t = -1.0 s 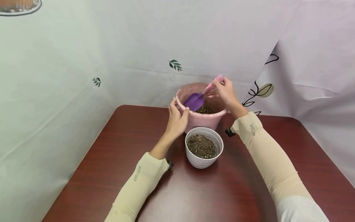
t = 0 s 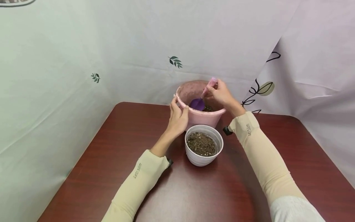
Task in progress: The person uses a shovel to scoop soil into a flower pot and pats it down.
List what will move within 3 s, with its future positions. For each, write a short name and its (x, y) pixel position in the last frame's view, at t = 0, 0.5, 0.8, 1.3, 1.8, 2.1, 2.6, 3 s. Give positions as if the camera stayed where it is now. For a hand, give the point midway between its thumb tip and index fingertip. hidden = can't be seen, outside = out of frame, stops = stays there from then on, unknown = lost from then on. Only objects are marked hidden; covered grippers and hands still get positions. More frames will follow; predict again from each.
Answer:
purple shovel with pink handle: (202, 97) (202, 100) (202, 102) (201, 100) (204, 95) (205, 92) (204, 94) (209, 92)
right hand: (205, 85) (204, 88) (204, 89) (205, 86) (212, 80) (215, 79) (213, 79) (219, 79)

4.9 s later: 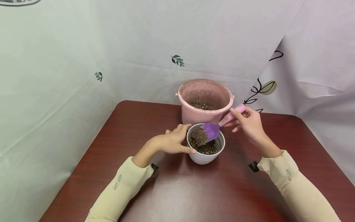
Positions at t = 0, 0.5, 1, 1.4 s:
purple shovel with pink handle: (220, 125) (219, 125) (225, 119) (232, 99)
right hand: (230, 112) (230, 112) (239, 105) (252, 87)

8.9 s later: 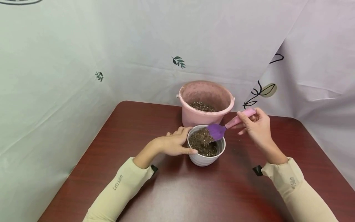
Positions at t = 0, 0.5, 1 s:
right hand: (240, 113) (243, 112) (247, 108)

